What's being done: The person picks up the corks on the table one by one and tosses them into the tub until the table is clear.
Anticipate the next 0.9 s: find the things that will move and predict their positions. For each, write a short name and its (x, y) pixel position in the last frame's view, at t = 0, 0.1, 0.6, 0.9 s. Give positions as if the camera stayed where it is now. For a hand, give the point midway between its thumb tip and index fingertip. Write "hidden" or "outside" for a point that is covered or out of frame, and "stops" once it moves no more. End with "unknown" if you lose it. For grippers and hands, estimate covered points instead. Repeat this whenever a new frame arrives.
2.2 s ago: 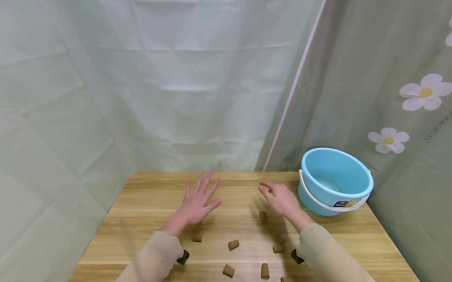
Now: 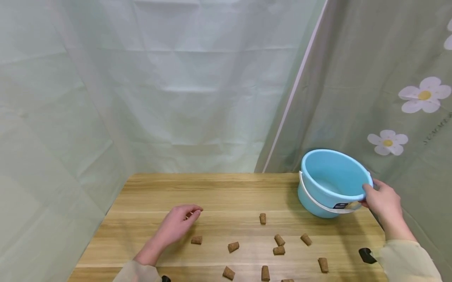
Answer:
light blue plastic bucket: (335, 183) (334, 183) (321, 182) (310, 181)
left hand: (194, 212) (196, 213) (201, 211) (206, 209)
right hand: (366, 182) (366, 182) (350, 180) (336, 177)

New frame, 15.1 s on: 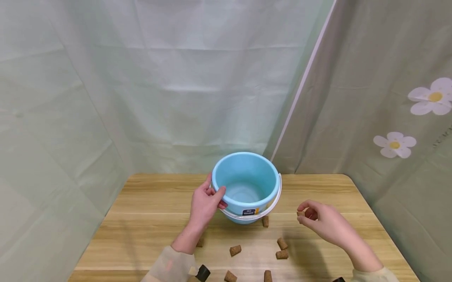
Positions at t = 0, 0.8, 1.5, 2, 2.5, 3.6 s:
brown cork: (301, 214) (292, 198) (285, 192) (278, 186) (274, 179) (264, 178)
right hand: (290, 217) (282, 200) (275, 194) (269, 188) (265, 182) (254, 180)

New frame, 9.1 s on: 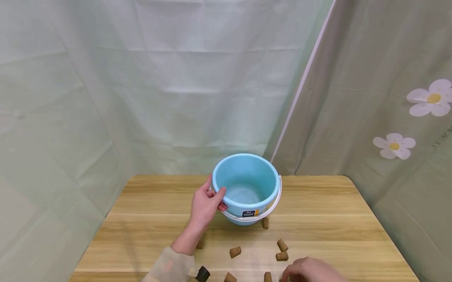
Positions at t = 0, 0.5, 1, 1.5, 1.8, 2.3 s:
brown cork: (285, 280) (288, 252) (283, 210) (267, 189) (263, 181) (254, 175)
right hand: outside (279, 255) (273, 214) (258, 194) (254, 185) (245, 179)

